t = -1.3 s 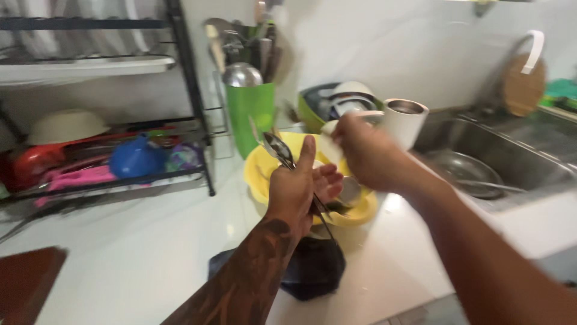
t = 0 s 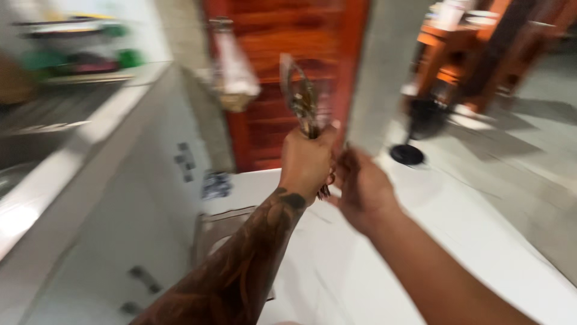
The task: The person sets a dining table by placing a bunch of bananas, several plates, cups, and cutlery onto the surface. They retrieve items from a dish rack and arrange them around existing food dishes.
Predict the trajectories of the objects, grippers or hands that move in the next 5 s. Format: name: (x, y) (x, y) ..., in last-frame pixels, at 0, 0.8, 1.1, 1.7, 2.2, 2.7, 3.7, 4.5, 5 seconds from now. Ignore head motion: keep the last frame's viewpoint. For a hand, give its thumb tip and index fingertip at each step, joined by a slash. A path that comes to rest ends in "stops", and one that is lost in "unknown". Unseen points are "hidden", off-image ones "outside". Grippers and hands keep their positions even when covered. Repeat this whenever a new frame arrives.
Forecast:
bunch of forks and spoons: (308, 125) (574, 77) outside outside outside outside outside outside outside
left hand: (335, 125)/(330, 143) outside outside outside outside outside outside outside outside
right hand: (348, 147)/(337, 156) outside/(576, 85) outside outside outside outside outside outside outside

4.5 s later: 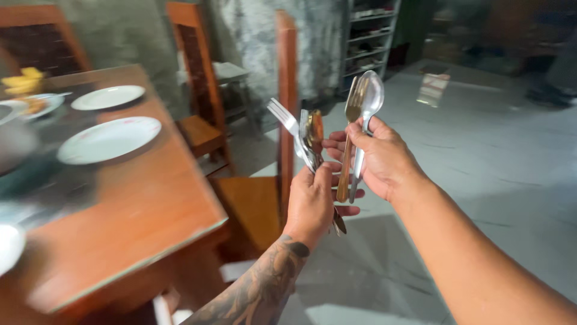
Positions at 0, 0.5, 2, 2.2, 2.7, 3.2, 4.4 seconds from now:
bunch of forks and spoons: (316, 162) (385, 68) (231, 41) (213, 42) (159, 59) (119, 66) (152, 72)
silver spoon: (364, 126) (405, 55) (230, 21) (207, 31) (151, 68) (129, 81) hidden
gold fork: (349, 140) (397, 62) (234, 24) (214, 37) (155, 70) (135, 82) hidden
left hand: (326, 166)/(343, 167) (393, 69)/(399, 76) (234, 37)/(233, 39) (216, 39)/(214, 42) (162, 54)/(162, 60) (122, 61)/(123, 67) (152, 68)/(154, 73)
right hand: (353, 125)/(348, 128) (398, 56)/(394, 59) (229, 33)/(227, 38) (205, 42)/(205, 46) (150, 77)/(152, 80) (129, 89)/(132, 91) (131, 59)/(132, 62)

